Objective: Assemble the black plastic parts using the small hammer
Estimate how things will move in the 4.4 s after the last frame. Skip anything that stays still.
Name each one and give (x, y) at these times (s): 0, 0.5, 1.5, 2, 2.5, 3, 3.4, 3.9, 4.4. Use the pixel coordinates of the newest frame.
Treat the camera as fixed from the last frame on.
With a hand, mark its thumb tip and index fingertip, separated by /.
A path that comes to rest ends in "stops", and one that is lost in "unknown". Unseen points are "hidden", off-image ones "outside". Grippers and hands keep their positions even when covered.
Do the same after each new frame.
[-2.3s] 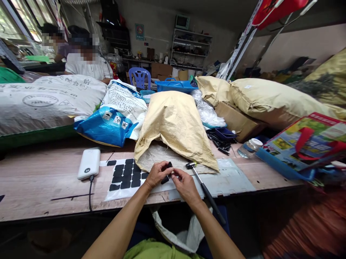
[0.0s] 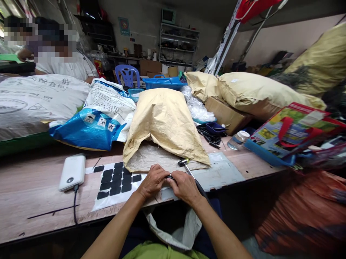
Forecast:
left hand: (167, 178)/(171, 176) (168, 181)/(172, 177) (164, 181)/(171, 174) (171, 166)/(174, 164) (185, 156)/(182, 157) (164, 169)/(166, 165) (165, 170)/(167, 164) (169, 170)/(167, 164) (169, 161)/(168, 159)
right hand: (169, 179)/(172, 180) (170, 181)/(172, 181) (170, 222)/(167, 217) (196, 183)/(196, 178) stops

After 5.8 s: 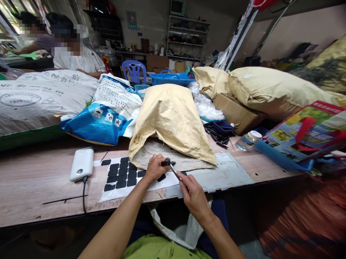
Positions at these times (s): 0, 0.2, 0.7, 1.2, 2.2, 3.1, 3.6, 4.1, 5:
small hammer with black handle: (181, 181) (187, 180) (199, 175) (201, 179) stops
right hand: (184, 181)/(178, 171) (186, 180)/(181, 170) (199, 178)/(195, 169) (177, 169)/(177, 159) (170, 168)/(173, 169) (169, 166)/(174, 170) (170, 166)/(175, 172) (173, 166)/(172, 167) (170, 167)/(173, 169)

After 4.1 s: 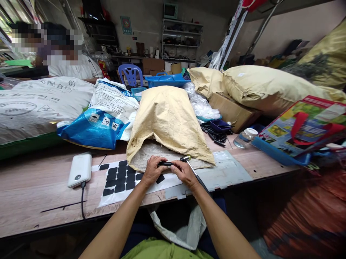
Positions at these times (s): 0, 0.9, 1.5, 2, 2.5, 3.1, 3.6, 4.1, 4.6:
black plastic part: hidden hidden hidden hidden hidden hidden (170, 148) (162, 161) (163, 162)
left hand: (165, 166)/(168, 161) (167, 167)/(171, 164) (170, 169)/(172, 166) (168, 165)/(169, 163) (173, 225)/(177, 224) (170, 221)/(172, 222) (173, 151)/(169, 149) (161, 163)/(161, 160) (164, 165)/(163, 162)
right hand: (171, 167)/(170, 168) (168, 168)/(171, 170) (170, 169)/(174, 174) (174, 163)/(174, 169) (175, 163)/(174, 168) (173, 165)/(175, 171) (169, 174)/(174, 178) (169, 172)/(174, 177) (173, 167)/(173, 167)

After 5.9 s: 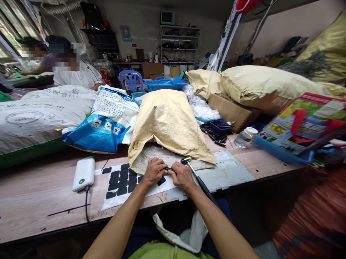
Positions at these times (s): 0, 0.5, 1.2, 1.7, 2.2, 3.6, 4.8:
small hammer with black handle: (199, 180) (199, 180) (199, 180) (199, 175) (182, 179) (204, 176) (204, 176)
black plastic part: (169, 169) (170, 169) (169, 167) (167, 168) (166, 167) (177, 186) (185, 214)
left hand: (167, 170)/(169, 169) (165, 169)/(169, 167) (168, 169)/(168, 167) (169, 170)/(168, 167) (169, 170)/(167, 167) (176, 186)/(176, 185) (180, 209)/(174, 225)
right hand: (170, 170)/(172, 172) (166, 170)/(170, 170) (172, 169)/(173, 164) (196, 173)/(194, 173) (181, 175)/(175, 168) (179, 189)/(177, 188) (179, 216)/(186, 223)

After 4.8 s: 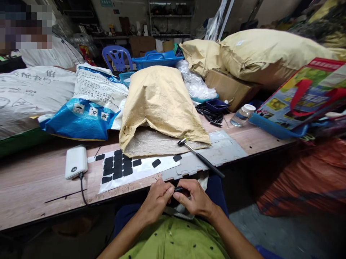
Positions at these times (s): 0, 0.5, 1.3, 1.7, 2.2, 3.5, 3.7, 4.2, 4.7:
small hammer with black handle: (199, 155) (199, 155) (199, 155) (199, 155) (199, 155) (199, 155) (199, 155) (198, 153) (180, 159)
left hand: (175, 187)/(170, 201) (179, 188)/(169, 206) (180, 199)/(180, 200) (177, 199)/(174, 195) (183, 185)/(183, 189) (166, 149)/(165, 146) (167, 149)/(166, 146) stops
right hand: (174, 193)/(181, 198) (176, 199)/(183, 200) (221, 157)/(220, 160) (244, 170)/(251, 154) (238, 159)/(242, 150) (216, 143)/(214, 140) (214, 145)/(212, 141) (196, 152)/(197, 153) (181, 158)/(174, 149)

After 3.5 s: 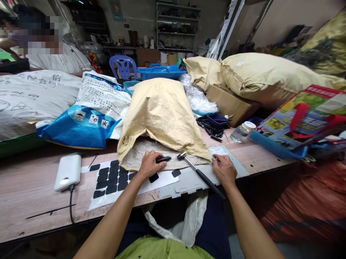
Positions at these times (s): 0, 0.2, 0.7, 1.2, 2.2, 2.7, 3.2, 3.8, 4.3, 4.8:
small hammer with black handle: (198, 172) (198, 172) (197, 170) (180, 176) (194, 172) (198, 175) stops
black plastic part: (163, 159) (163, 160) (164, 162) (162, 162) (164, 163) (168, 163) (171, 167) stops
left hand: (164, 162)/(163, 158) (165, 162)/(164, 159) (166, 164)/(164, 161) (166, 164)/(166, 160) (165, 165)/(166, 161) (165, 162)/(168, 161) (167, 165)/(170, 164) stops
right hand: (215, 158)/(213, 155) (214, 161)/(212, 157) (195, 168)/(196, 169) (179, 175)/(173, 165) (195, 172)/(190, 164) (174, 168)/(173, 161) (169, 169)/(173, 170) stops

